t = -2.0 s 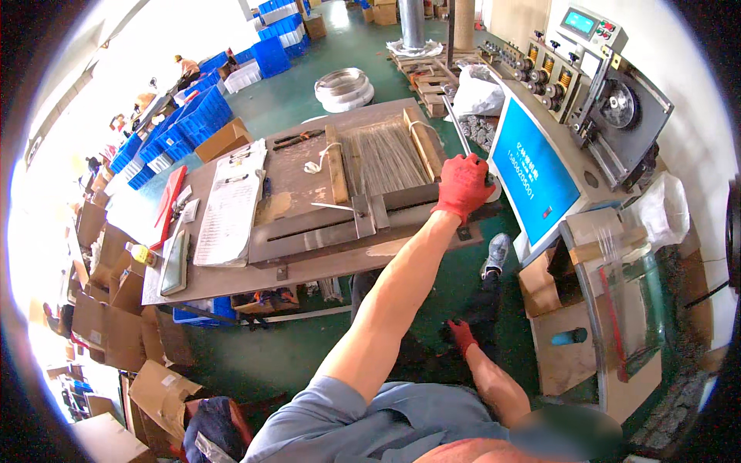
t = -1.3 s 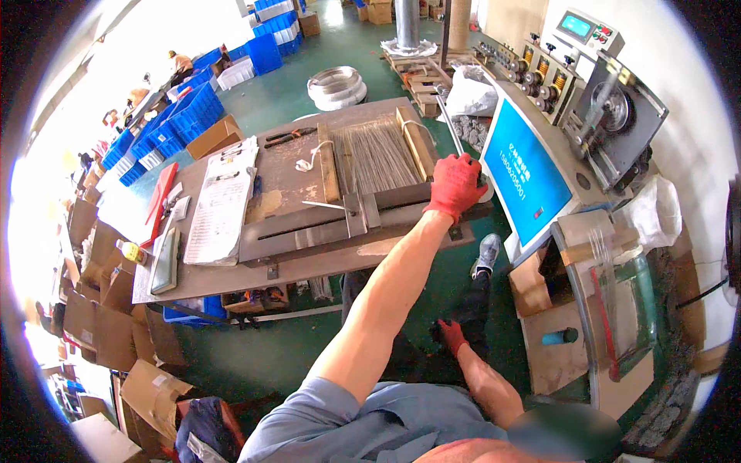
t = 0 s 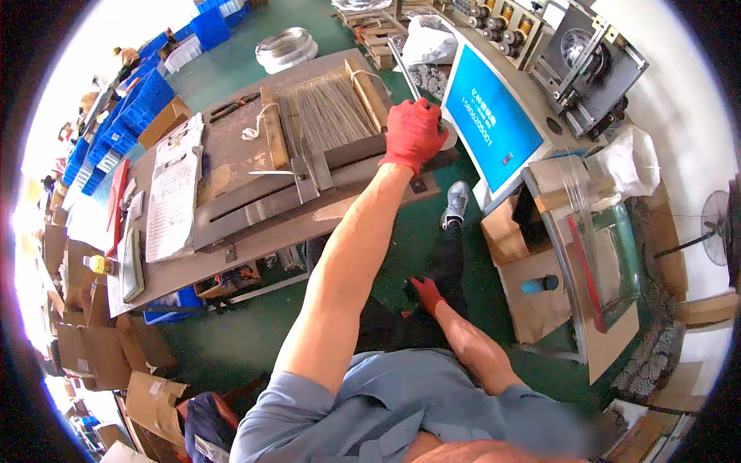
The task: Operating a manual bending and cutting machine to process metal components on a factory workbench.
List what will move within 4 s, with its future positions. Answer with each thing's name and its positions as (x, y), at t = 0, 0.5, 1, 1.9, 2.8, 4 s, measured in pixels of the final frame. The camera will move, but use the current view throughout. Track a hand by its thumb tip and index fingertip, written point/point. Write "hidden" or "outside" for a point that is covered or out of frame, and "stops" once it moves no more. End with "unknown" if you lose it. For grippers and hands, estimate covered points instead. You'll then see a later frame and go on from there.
steel lever handle of manual bender: (406, 75) (406, 74) (404, 75) (412, 71) (418, 69) (451, 82)
left hand: (443, 130)/(433, 120) (443, 130)/(434, 120) (441, 129)/(435, 119) (444, 128)/(443, 115) (436, 127)/(435, 114) (438, 126)/(447, 109)

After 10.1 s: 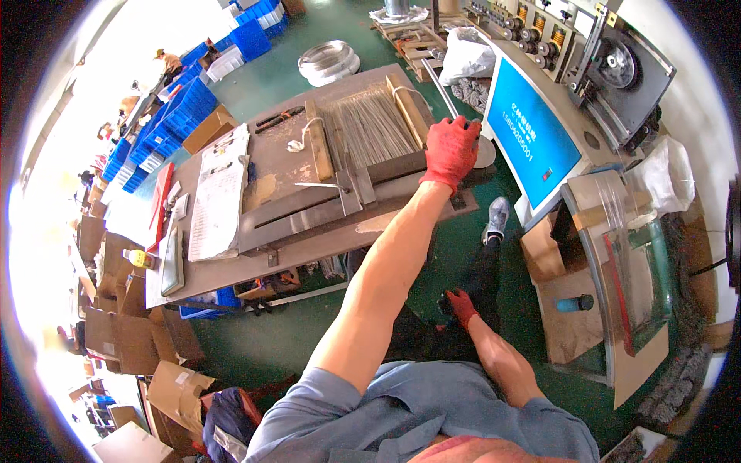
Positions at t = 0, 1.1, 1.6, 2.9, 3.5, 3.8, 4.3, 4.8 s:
steel lever handle of manual bender: (440, 90) (443, 91) (454, 89) (438, 94) (439, 90) (458, 84) (430, 94) (435, 94)
left hand: (475, 143)/(476, 126) (472, 138)/(476, 126) (481, 136)/(483, 120) (465, 139)/(469, 120) (472, 136)/(472, 117) (492, 133)/(492, 114) (468, 138)/(468, 122) (467, 139)/(468, 120)
right hand: (445, 292)/(447, 290) (444, 296)/(447, 295) (442, 294)/(442, 293) (435, 296)/(437, 297) (442, 292)/(442, 292) (480, 282)/(478, 280) (549, 282)/(547, 275) (588, 239)/(592, 221)

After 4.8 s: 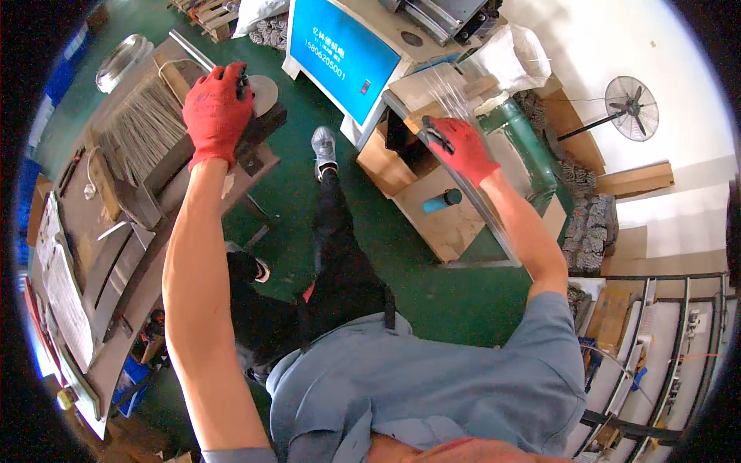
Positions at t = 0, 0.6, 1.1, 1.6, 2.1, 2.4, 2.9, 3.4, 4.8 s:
steel lever handle of manual bender: (195, 53) (207, 49) (210, 48) (207, 50) (202, 51) (202, 50) (205, 48) (206, 47) (193, 19)
bundle of thin metal rods: (468, 122) (468, 122) (464, 117) (449, 118) (452, 114) (483, 93) (572, 117) (566, 131) (610, 87)
left hand: (244, 87)/(240, 65) (235, 93)/(236, 69) (234, 95)/(236, 73) (236, 95)/(238, 74) (241, 92)/(239, 70) (242, 91)/(240, 70) (241, 86)/(239, 66) (241, 87)/(239, 67) (245, 62)/(228, 32)
right hand: (431, 142)/(430, 121) (409, 125)/(407, 99) (456, 111)/(477, 96) (442, 122)/(453, 113) (446, 120)/(454, 112) (471, 88)/(479, 90) (594, 84)/(588, 93) (590, 113)/(596, 117) (635, 70)/(618, 58)

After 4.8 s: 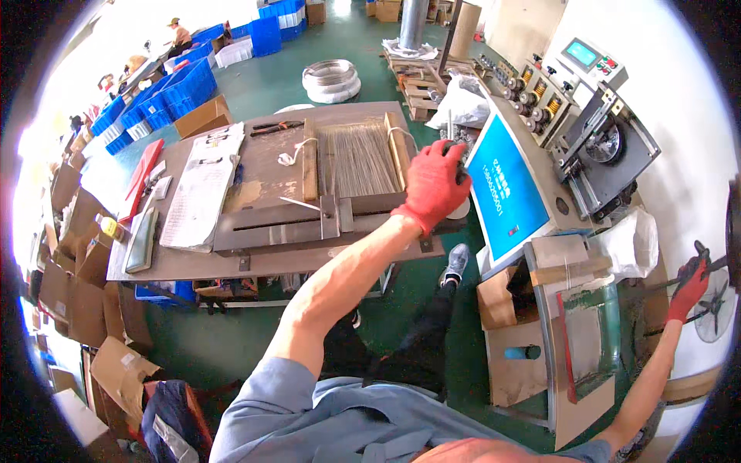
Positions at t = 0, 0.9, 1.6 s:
steel lever handle of manual bender: (450, 127) (489, 182) (489, 182)
bundle of thin metal rods: (683, 278) (470, 176) (412, 133)
left hand: (464, 177)/(462, 149) (426, 219)/(430, 200) (414, 159)/(417, 149)
right hand: (705, 260)/(696, 250) (520, 125)/(506, 126) (437, 1)/(430, 3)

